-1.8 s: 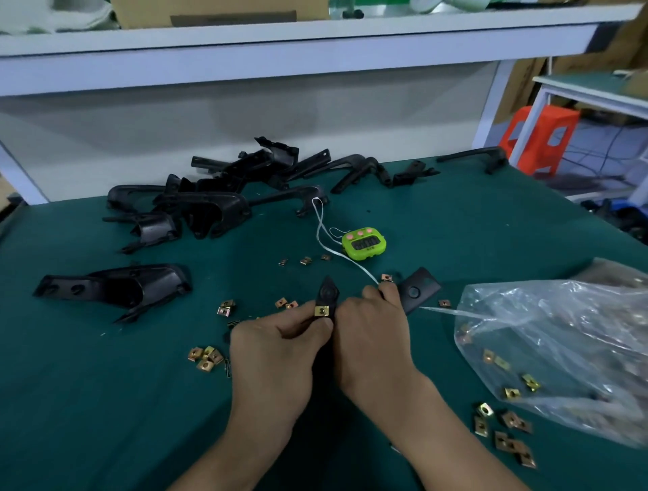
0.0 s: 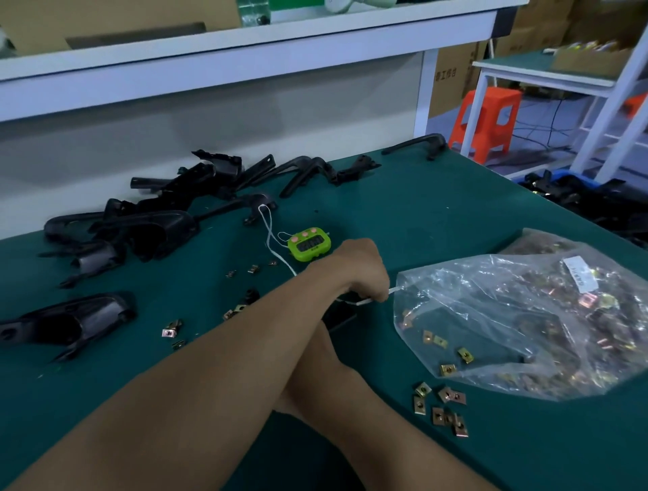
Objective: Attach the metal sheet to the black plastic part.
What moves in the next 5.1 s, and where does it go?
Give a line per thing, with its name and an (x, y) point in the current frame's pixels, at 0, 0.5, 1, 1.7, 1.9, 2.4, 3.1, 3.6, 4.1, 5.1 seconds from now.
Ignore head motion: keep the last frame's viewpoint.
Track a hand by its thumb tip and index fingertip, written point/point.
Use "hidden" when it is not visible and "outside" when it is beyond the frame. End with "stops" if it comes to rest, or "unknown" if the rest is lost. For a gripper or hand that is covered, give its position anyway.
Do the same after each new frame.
black plastic bracket: hidden hidden (262, 342) (276, 316) (269, 321) (270, 323) (263, 316) (255, 317) (262, 299) outside
brass metal clip: hidden hidden hidden (268, 294) (260, 300) (263, 303) (256, 295) (255, 293) (262, 273) hidden
copper-toned metal clip: hidden hidden hidden (236, 346) (243, 345) (242, 347) (236, 333) (237, 329) (243, 303) hidden
white lanyard cord: (292, 269) (348, 244) (295, 295) (318, 277) (313, 281) (312, 280) (312, 279) (312, 284) (292, 280) hidden
left hand: (376, 299)/(375, 291) (341, 260)/(335, 269) (288, 258)/(284, 269) (234, 345)/(240, 338) (239, 345)/(243, 342) (238, 347)/(244, 342) (231, 329)/(231, 323) (260, 339)/(258, 330) (254, 316)/(256, 299) outside

